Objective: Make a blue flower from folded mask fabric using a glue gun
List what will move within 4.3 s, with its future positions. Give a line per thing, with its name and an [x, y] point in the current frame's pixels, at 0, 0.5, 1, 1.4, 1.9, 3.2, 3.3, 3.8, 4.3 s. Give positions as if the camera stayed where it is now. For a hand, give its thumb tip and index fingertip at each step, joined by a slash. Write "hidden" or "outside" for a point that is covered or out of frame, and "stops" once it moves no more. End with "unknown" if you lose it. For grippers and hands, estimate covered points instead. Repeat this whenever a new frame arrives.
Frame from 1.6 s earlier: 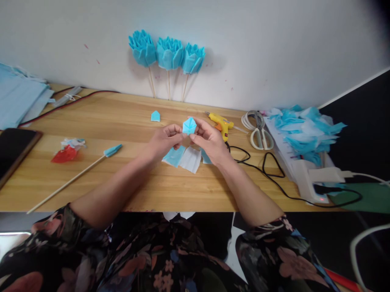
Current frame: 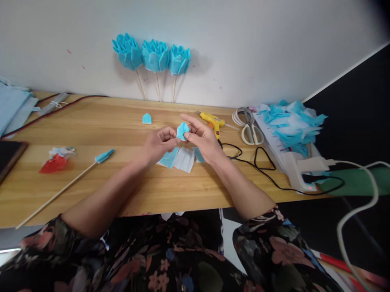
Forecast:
left hand: [182, 142]/[176, 141] [180, 142]/[175, 142] [182, 146]/[177, 145] [176, 135]/[173, 139] stops
right hand: [182, 134]/[178, 116] [190, 125]/[182, 117] [188, 127]/[183, 118] [189, 126]/[186, 116] [190, 123]/[187, 116] [179, 135]/[184, 138] [178, 135]/[182, 138] [178, 135]/[182, 139] [180, 133]/[181, 135]

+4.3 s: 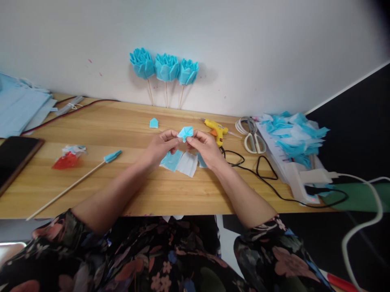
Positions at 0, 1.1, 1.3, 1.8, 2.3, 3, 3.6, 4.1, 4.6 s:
folded blue fabric petal: [186, 133] [182, 128] [184, 130] [185, 131] [189, 127] [183, 130] [164, 113] [152, 108] [154, 116]
left hand: [184, 140]/[179, 141] [181, 136]/[176, 138] [183, 137]/[178, 141] [183, 138]/[178, 144] [181, 129]/[180, 137] [178, 134]/[175, 137] [161, 119]/[157, 124] [147, 112]/[146, 114] [150, 119]/[148, 122]
right hand: [185, 138]/[186, 140] [185, 139]/[185, 139] [186, 138]/[188, 143] [188, 138]/[191, 143] [189, 136]/[192, 141] [187, 137]/[185, 141] [186, 139]/[183, 145] [181, 144]/[178, 149] [181, 144]/[179, 150]

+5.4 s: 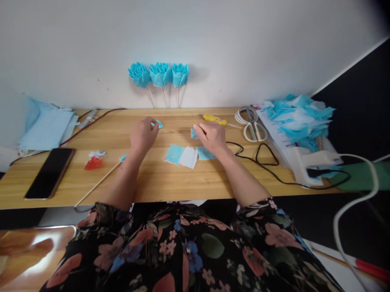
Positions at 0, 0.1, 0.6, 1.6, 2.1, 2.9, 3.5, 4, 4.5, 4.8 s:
blue and white mask fabric square: [195, 134] [195, 134] [195, 134] [195, 134] [197, 134] [177, 131] [179, 132] [179, 129] [176, 133] [177, 134]
left hand: [157, 126]/[157, 126] [165, 129]/[166, 130] [172, 136]/[174, 138] [174, 136]/[176, 141] [175, 136]/[175, 143] [178, 129]/[180, 130] [177, 129]/[178, 131] [179, 130]/[179, 132] [177, 130]/[175, 136] [179, 133]/[178, 136]
right hand: [193, 126]/[199, 137] [197, 123]/[203, 135] [197, 124]/[202, 136] [200, 123]/[202, 134] [196, 136]/[196, 137] [186, 119]/[184, 122] [183, 134]/[182, 122] [185, 129]/[184, 121] [190, 131]/[184, 130] [187, 136]/[184, 134]

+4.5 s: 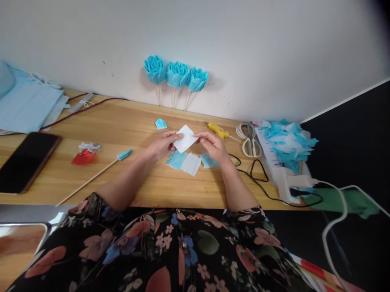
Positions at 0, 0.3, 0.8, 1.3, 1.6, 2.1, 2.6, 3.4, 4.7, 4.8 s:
blue and white mask fabric square: [185, 139] [185, 140] [184, 140] [186, 140] [186, 139] [187, 138] [191, 135] [189, 133] [183, 131] [184, 132]
left hand: [186, 135]/[181, 140] [187, 139]/[183, 141] [187, 140]/[183, 142] [190, 140]/[186, 144] [189, 145]/[188, 143] [187, 145]/[186, 144] [188, 143]/[185, 142] [189, 138]/[184, 137] [185, 134]/[177, 145] [186, 135]/[177, 145]
right hand: [199, 139]/[192, 136] [193, 142]/[190, 140] [192, 141]/[193, 143] [192, 140]/[195, 142] [192, 139]/[194, 140] [192, 141]/[191, 127] [198, 135]/[197, 122] [194, 137]/[195, 133] [195, 141]/[189, 131] [194, 142]/[187, 135]

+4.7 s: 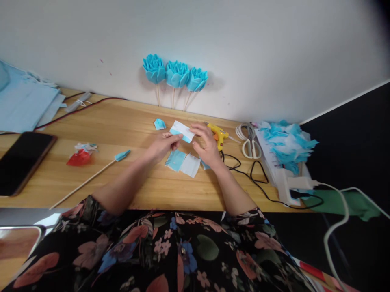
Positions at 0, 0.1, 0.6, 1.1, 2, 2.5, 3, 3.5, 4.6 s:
blue and white mask fabric square: [182, 131] [183, 132] [182, 134] [184, 135] [188, 134] [188, 135] [191, 141] [191, 144] [188, 143]
left hand: [184, 135]/[176, 146] [185, 136]/[176, 146] [185, 138]/[177, 146] [187, 140]/[179, 149] [187, 138]/[180, 143] [186, 138]/[179, 146] [188, 145]/[182, 151] [189, 145]/[183, 151] [187, 138]/[180, 147]
right hand: [194, 141]/[188, 132] [193, 142]/[186, 136] [189, 141]/[187, 141] [190, 139]/[190, 140] [188, 141]/[190, 142] [191, 139]/[191, 130] [190, 140]/[189, 132] [190, 141]/[189, 139] [195, 135]/[190, 138]

